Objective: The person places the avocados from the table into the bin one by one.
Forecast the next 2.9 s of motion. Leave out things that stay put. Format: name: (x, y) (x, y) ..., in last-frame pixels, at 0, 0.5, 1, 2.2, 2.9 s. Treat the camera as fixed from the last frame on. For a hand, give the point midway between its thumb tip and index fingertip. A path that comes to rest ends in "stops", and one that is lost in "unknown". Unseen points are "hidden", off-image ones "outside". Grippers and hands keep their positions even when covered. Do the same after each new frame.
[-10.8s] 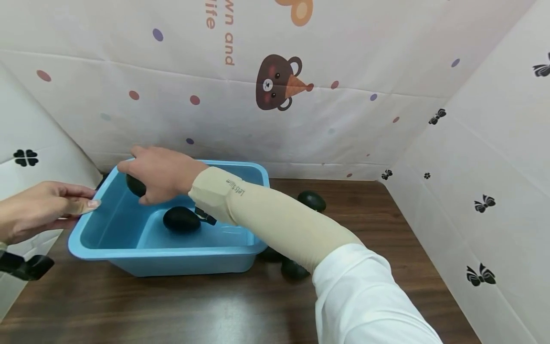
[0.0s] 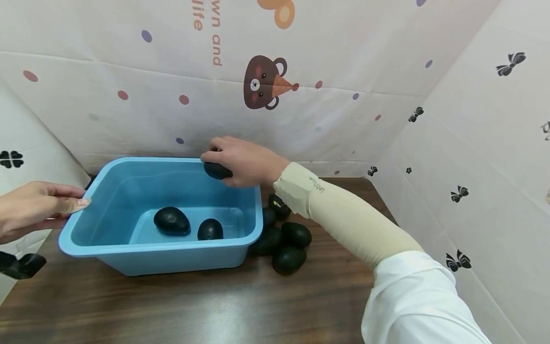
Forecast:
dark green avocado: (217, 168) (198, 169) (176, 178) (137, 193) (169, 218)
right hand: (209, 172) (189, 174) (168, 183) (124, 202) (130, 194)

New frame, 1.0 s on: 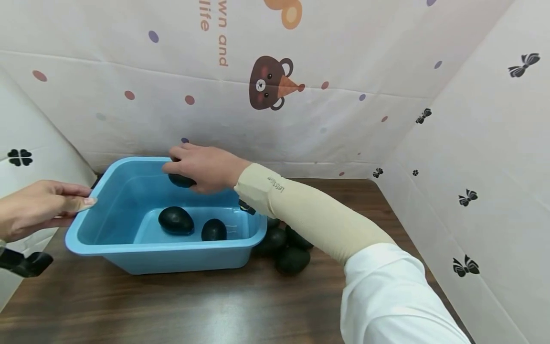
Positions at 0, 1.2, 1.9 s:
dark green avocado: (181, 178) (142, 193) (174, 217)
right hand: (173, 183) (130, 202) (136, 193)

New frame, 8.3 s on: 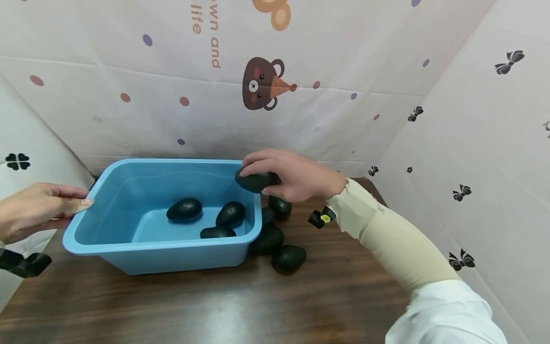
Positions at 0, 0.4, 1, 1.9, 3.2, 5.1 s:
dark green avocado: (256, 179) (236, 176) (205, 184) (199, 187) (189, 215) (189, 215)
right hand: (253, 186) (232, 182) (201, 191) (195, 193) (236, 194) (280, 268)

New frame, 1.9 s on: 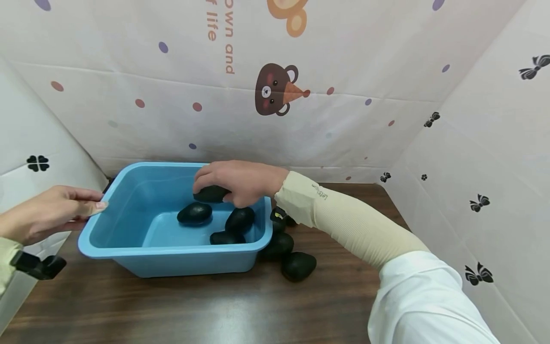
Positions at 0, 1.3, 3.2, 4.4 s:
dark green avocado: (211, 193) (201, 222) stops
right hand: (207, 198) (249, 200) (291, 276) (288, 266)

